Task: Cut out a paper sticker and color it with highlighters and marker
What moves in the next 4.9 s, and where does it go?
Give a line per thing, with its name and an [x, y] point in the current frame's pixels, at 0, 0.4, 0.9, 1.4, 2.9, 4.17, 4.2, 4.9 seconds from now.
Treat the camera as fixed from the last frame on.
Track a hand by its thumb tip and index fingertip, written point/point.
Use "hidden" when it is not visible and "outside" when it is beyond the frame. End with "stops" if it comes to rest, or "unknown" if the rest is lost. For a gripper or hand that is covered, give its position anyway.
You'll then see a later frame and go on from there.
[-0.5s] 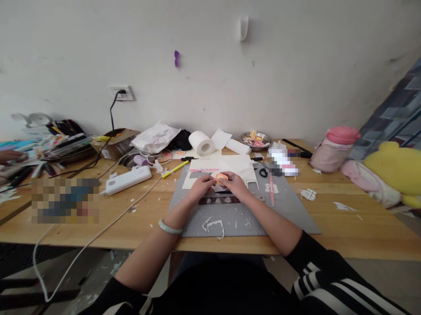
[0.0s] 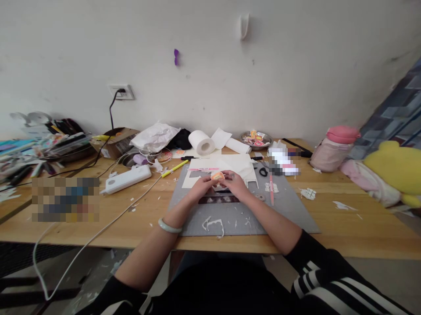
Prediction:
small orange and pink paper sticker: [218, 177] [216, 174] [214, 175] [213, 173] [215, 174] [209, 173] [209, 173] [202, 184]
left hand: [218, 179]/[218, 184] [216, 176]/[217, 181] [217, 178]/[217, 183] [216, 177]/[217, 181] [217, 177]/[219, 180] [214, 177]/[214, 179] [213, 177]/[213, 179] [201, 182]/[200, 185]
right hand: [217, 176]/[217, 174] [217, 177]/[216, 175] [217, 176]/[217, 174] [217, 177]/[216, 177] [216, 178]/[215, 179] [218, 180]/[219, 181] [219, 182]/[220, 182] [203, 200]/[204, 196]

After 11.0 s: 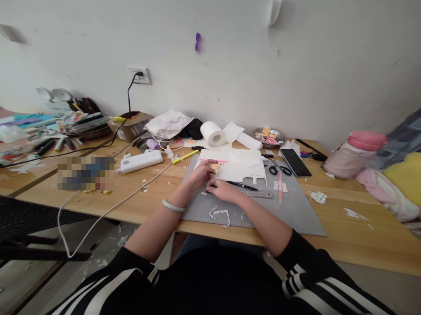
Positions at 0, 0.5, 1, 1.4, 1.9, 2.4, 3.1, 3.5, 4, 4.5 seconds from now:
left hand: [216, 162]/[218, 163] [215, 163]/[217, 163] [216, 163]/[218, 163] [217, 163]/[218, 163] [220, 164]/[220, 166] [220, 165]/[221, 167] [221, 166]/[223, 168] stops
right hand: [202, 190]/[204, 189] [204, 194]/[202, 192] [202, 192]/[203, 191] [216, 171]/[216, 172] [221, 168]/[220, 169] stops

